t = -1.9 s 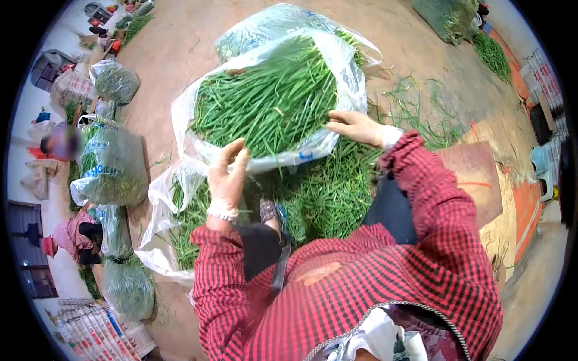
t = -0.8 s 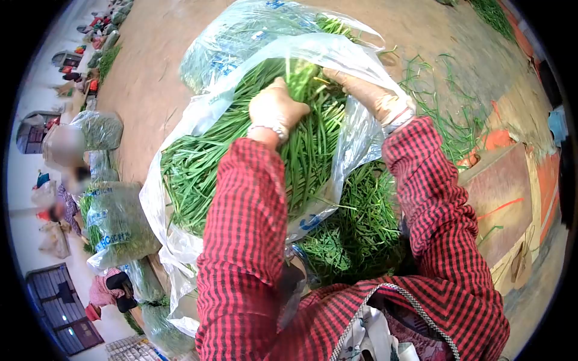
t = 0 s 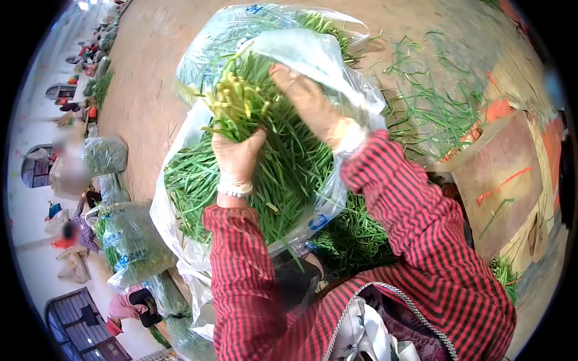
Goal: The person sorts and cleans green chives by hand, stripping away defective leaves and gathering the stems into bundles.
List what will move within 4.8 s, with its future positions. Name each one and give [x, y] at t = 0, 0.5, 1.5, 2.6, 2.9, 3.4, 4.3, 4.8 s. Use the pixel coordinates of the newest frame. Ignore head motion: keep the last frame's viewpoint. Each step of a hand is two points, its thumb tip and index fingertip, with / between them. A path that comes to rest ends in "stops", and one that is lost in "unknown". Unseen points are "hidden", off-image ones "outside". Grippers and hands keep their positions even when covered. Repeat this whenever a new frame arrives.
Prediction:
bunch of green chives: [253, 122] [235, 145] [223, 344] [289, 287] [406, 242] [391, 211] [400, 205] [380, 263]
left hand: [266, 130]/[249, 105] [246, 150]/[228, 135] [218, 353]/[213, 334] [259, 286]/[267, 275] [377, 243]/[402, 231] [410, 224]/[422, 219] [365, 226]/[398, 230] [383, 250]/[389, 251]
right hand: [279, 75]/[275, 66] [275, 96]/[259, 96] outside/[239, 290] [324, 301]/[303, 271] [410, 257]/[411, 210] [403, 217]/[412, 201] [413, 224]/[421, 205] [386, 290]/[394, 272]

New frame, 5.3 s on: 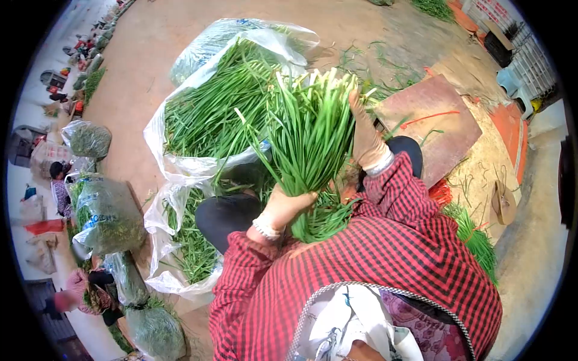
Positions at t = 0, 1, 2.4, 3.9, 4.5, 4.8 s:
bunch of green chives: [307, 149] [240, 203] [260, 204] [267, 209] [271, 207] [275, 210]
left hand: [315, 194]/[313, 180] [253, 240]/[257, 229] [271, 244]/[269, 236] [270, 261]/[266, 244] [278, 249]/[276, 238] [278, 247]/[278, 235]
right hand: [356, 93]/[321, 94] [294, 163]/[291, 146] [294, 159]/[297, 155] [315, 130]/[316, 136] [288, 180]/[283, 148] [284, 177]/[282, 161]

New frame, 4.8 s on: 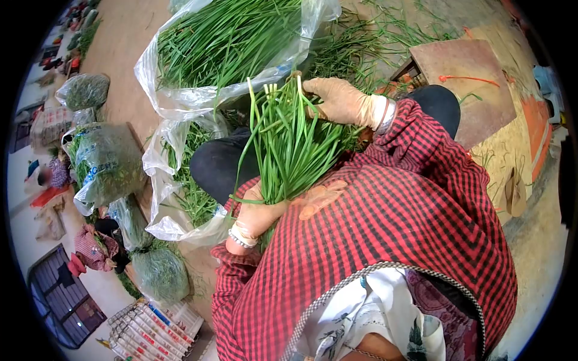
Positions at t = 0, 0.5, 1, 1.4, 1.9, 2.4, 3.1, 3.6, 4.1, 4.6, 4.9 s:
bunch of green chives: [287, 152] [286, 158] [296, 166] [306, 151] [298, 141] [287, 153] [282, 160] [293, 164] [284, 159] [258, 150] [261, 146]
left hand: [288, 198]/[289, 182] [279, 212]/[279, 187] [288, 210]/[284, 185] [291, 209]/[290, 183] [275, 200]/[274, 169] [269, 206]/[266, 176] [272, 213]/[272, 193] [279, 214]/[281, 191] [271, 214]/[272, 191] [252, 198]/[262, 202] [262, 200]/[261, 185]
right hand: [302, 113]/[300, 93] [340, 69]/[345, 51] [302, 116]/[285, 110] [315, 60]/[309, 67] [349, 14]/[339, 16] [305, 107]/[296, 73] [344, 116]/[319, 61] [282, 116]/[273, 108] [383, 35]/[386, 34] [354, 47]/[348, 51] [301, 95]/[301, 79]

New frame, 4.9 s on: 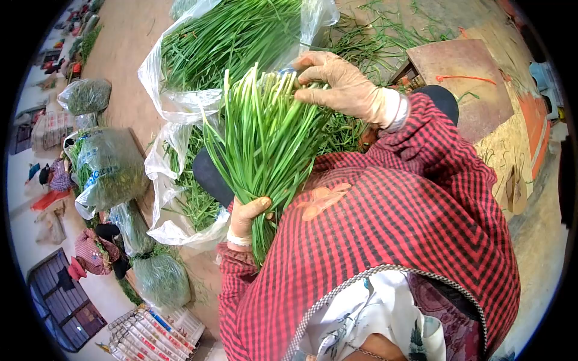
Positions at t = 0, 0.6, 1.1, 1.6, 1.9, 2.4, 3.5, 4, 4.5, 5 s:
bunch of green chives: [264, 146] [260, 145] [240, 150] [248, 144] [252, 148] [260, 146] [265, 158] [266, 158] [264, 153] [245, 147]
left hand: [265, 200]/[264, 185] [256, 201]/[264, 188] [236, 202]/[259, 191] [261, 195]/[262, 181] [254, 199]/[260, 201] [272, 192]/[266, 181] [264, 218]/[259, 196] [265, 219]/[260, 199] [271, 209]/[265, 189] [254, 202]/[247, 184]
right hand: [303, 95]/[303, 80] [316, 99]/[317, 92] [344, 61]/[348, 52] [281, 128]/[281, 116] [330, 68]/[332, 69] [285, 112]/[294, 92] [316, 66]/[318, 59] [325, 46]/[326, 46] [290, 120]/[288, 109] [346, 96]/[343, 93]

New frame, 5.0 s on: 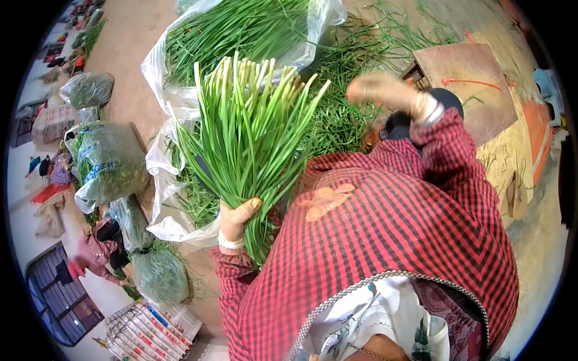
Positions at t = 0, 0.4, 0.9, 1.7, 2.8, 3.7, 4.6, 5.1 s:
bunch of green chives: [248, 144] [292, 65] [379, 58] [362, 78] [400, 76] [378, 80] [381, 74] [323, 107]
left hand: [255, 201]/[249, 182] [310, 122]/[269, 87] [313, 65]/[288, 39] [255, 61]/[252, 55] [248, 70]/[265, 74] [306, 79]/[274, 51] [335, 132]/[330, 93] [282, 79]/[294, 50]
right hand: [352, 96]/[348, 93] [293, 102]/[277, 84] [390, 82]/[373, 84] [380, 117]/[362, 103] [421, 116]/[390, 97] [406, 121]/[377, 106] [413, 118]/[382, 102] [347, 154]/[351, 80]

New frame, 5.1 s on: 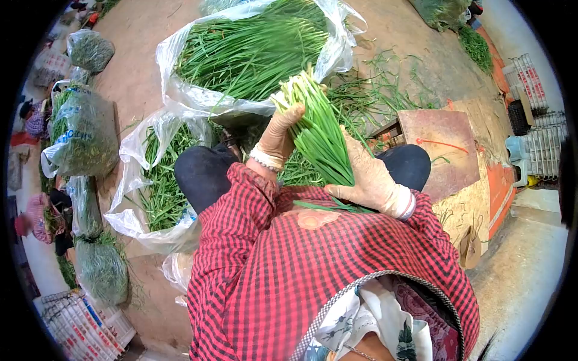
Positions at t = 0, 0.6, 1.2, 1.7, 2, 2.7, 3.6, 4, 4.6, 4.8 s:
bunch of green chives: [323, 140] [324, 145] [331, 161] [327, 163] [331, 165] [337, 167] [248, 129] [256, 123] [257, 123] [250, 125]
left hand: [303, 106]/[313, 85] [303, 104]/[314, 81] [318, 114]/[326, 94] [316, 116]/[325, 94] [326, 122]/[338, 98] [334, 123]/[346, 97] [145, 109]/[148, 97] [163, 106]/[168, 100] [164, 116]/[169, 118] [157, 123]/[161, 123]
right hand: [332, 185]/[351, 124] [346, 175]/[340, 151] [334, 89]/[331, 77] [317, 77]/[312, 71] [368, 6]/outside [301, 30]/[295, 27] [370, 98]/[364, 104] [271, 180]/[270, 182] [317, 125]/[319, 137] [331, 170]/[333, 179]

